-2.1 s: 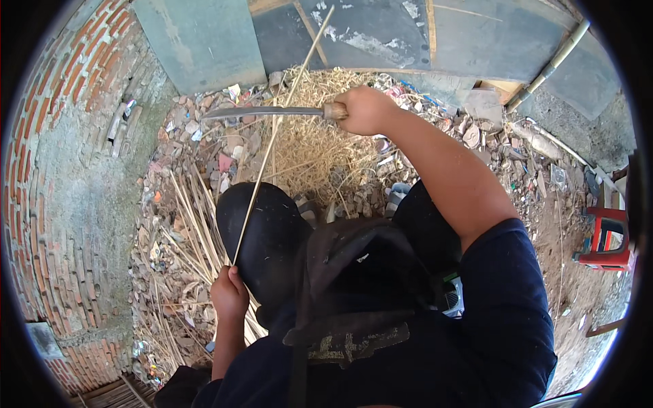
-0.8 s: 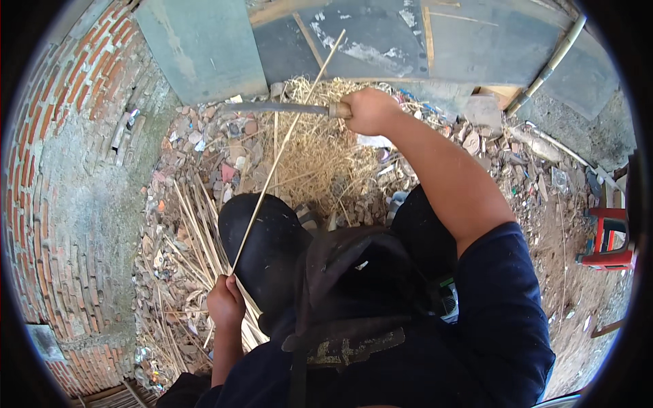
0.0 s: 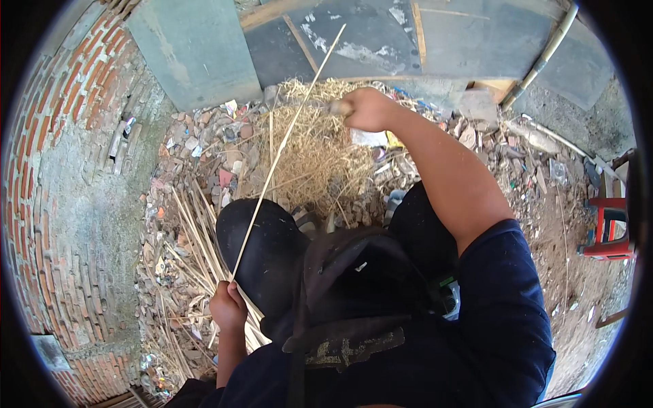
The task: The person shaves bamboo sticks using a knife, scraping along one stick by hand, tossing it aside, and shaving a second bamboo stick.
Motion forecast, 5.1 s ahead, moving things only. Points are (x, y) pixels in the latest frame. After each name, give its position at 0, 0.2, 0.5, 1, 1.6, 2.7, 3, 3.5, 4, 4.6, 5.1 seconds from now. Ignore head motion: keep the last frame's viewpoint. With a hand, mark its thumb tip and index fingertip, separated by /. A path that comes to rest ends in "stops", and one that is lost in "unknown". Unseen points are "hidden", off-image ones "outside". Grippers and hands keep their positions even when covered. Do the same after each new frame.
long knife with wooden handle: (298, 105) (285, 106) (318, 78) (287, 116) (285, 119) (306, 88) (272, 150) (266, 133) (276, 131) (268, 127) (290, 99)
long thin bamboo strip: (273, 167) (274, 166) (280, 169) (274, 163) (273, 160) (279, 168) (269, 164) (261, 160) (267, 166) (263, 160) (275, 163)
right hand: (347, 123)/(344, 121) (352, 118)/(348, 115) (365, 107)/(362, 101) (355, 113)/(350, 107) (351, 123)/(346, 119) (352, 115)/(350, 110) (342, 141)/(336, 140) (333, 142)/(331, 138) (336, 133)/(332, 131) (334, 134)/(330, 132) (353, 117)/(350, 113)

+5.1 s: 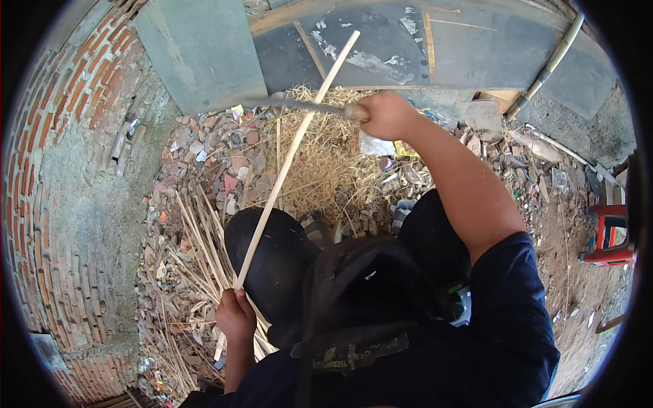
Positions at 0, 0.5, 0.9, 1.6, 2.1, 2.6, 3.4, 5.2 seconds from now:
long knife with wooden handle: (304, 105) (322, 104) (304, 117) (285, 62) (271, 118) (278, 140) (313, 103) (307, 114)
long thin bamboo strip: (285, 169) (286, 172) (293, 172) (298, 166) (287, 156) (293, 160) (302, 168) (304, 176)
left hand: (239, 290)/(237, 297) (238, 290)/(236, 298) (250, 298)/(248, 304) (261, 303)/(245, 299) (255, 275)/(228, 256) unknown
right hand: (368, 125)/(364, 121) (367, 125)/(365, 120) (340, 142)/(342, 135) (322, 136)/(319, 129) (332, 142)/(335, 133) (347, 149)/(347, 146) (363, 130)/(363, 125) (362, 144)/(364, 139)

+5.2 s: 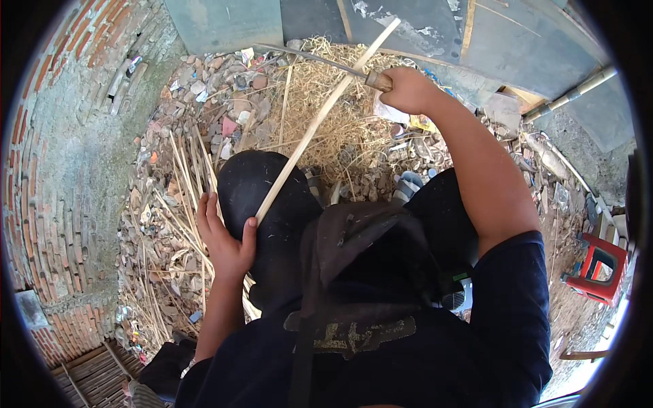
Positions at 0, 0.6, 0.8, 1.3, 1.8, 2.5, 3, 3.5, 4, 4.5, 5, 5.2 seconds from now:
long knife with wooden handle: (326, 61) (267, 122) (313, 68) (333, 56) (334, 40) (268, 126) (295, 63) (304, 69) (295, 95) (284, 89) (285, 93) (294, 91)
long thin bamboo strip: (312, 126) (293, 112) (306, 119) (308, 117) (304, 112) (284, 104) (297, 97) (285, 134) (289, 133) (291, 132) (278, 128) (282, 130)
left hand: (249, 220)/(213, 197) (245, 223)/(211, 202) (246, 218)/(211, 196) (245, 217)/(210, 195) (245, 217)/(212, 196) (243, 219)/(209, 199) (242, 226)/(213, 211) (240, 265)/(248, 280) (244, 256)/(242, 268) stops
right hand: (382, 103)/(384, 99) (350, 121)/(346, 115) (374, 100)/(372, 94) (384, 90)/(381, 87) (387, 86)/(383, 79) (352, 114)/(348, 108) (377, 93)/(376, 85) (385, 95)/(382, 88) (371, 111)/(368, 105) (356, 113)/(351, 109) (358, 113)/(357, 108) (364, 110)/(365, 102)

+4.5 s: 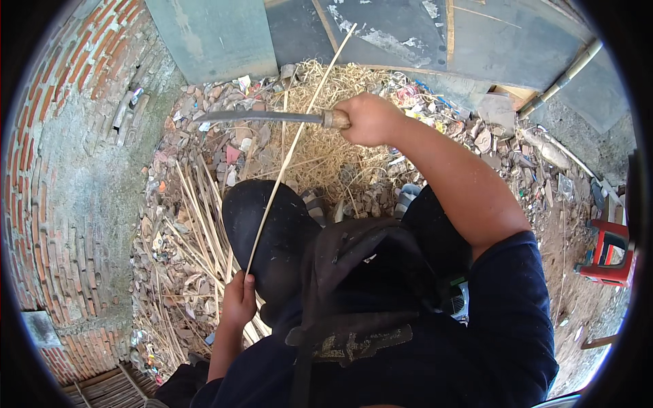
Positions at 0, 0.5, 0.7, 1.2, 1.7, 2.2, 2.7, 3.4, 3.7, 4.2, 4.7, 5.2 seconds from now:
long knife with wooden handle: (278, 116) (279, 121) (287, 118) (268, 158) (274, 165) (291, 118) (289, 131) (275, 135) (278, 136) (271, 134) (269, 165) (272, 167)
right hand: (348, 133)/(343, 130) (349, 133)/(348, 128) (355, 130)/(355, 122) (347, 148)/(337, 145) (351, 143)/(347, 140) (364, 126)/(363, 120) (362, 139)/(356, 135) (354, 132)/(348, 130) (352, 140)/(347, 135) (352, 135)/(346, 132) (341, 145)/(340, 143) (344, 143)/(341, 140)

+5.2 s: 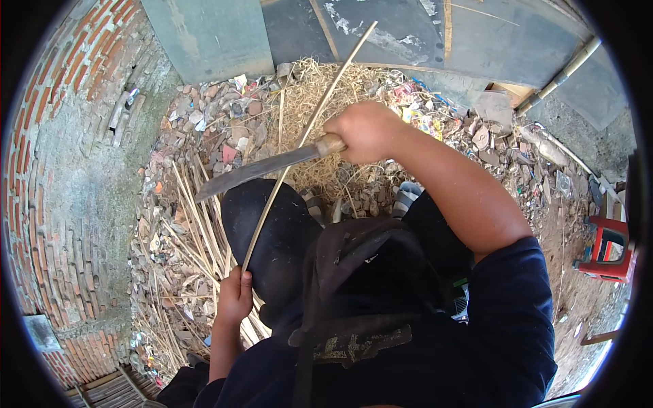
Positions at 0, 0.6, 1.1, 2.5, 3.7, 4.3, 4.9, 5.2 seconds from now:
long knife with wooden handle: (273, 163) (289, 104) (290, 105) (267, 150) (270, 145) (280, 124) (265, 139) (280, 149)
long thin bamboo strip: (296, 151) (292, 155) (292, 153) (277, 153) (288, 152) (291, 150) (275, 142) (281, 157)
right hand: (346, 141)/(343, 138) (355, 126)/(353, 123) (355, 126)/(352, 122) (345, 142)/(341, 137) (344, 141)/(341, 136) (355, 132)/(347, 129) (343, 143)/(337, 136) (353, 143)/(345, 134)

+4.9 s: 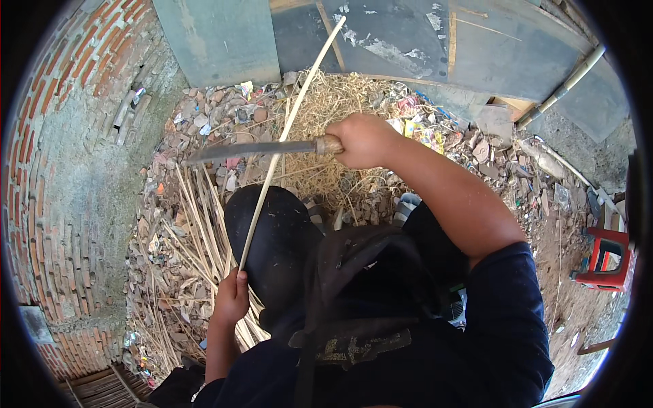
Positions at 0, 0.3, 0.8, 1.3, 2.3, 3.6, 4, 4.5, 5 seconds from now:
long knife with wooden handle: (269, 148) (284, 158) (283, 141) (278, 161) (286, 126) (297, 110) (281, 150) (314, 71) (287, 132)
long thin bamboo strip: (279, 151) (284, 166) (282, 160) (283, 165) (290, 160) (293, 157) (288, 157) (273, 141) (272, 147)
right hand: (346, 154)/(340, 147) (356, 154)/(348, 145) (358, 148)/(351, 141) (348, 159)/(343, 152) (355, 146)/(353, 140) (367, 134)/(365, 128) (347, 133)/(354, 135) (372, 114)/(372, 105) (356, 143)/(356, 135)

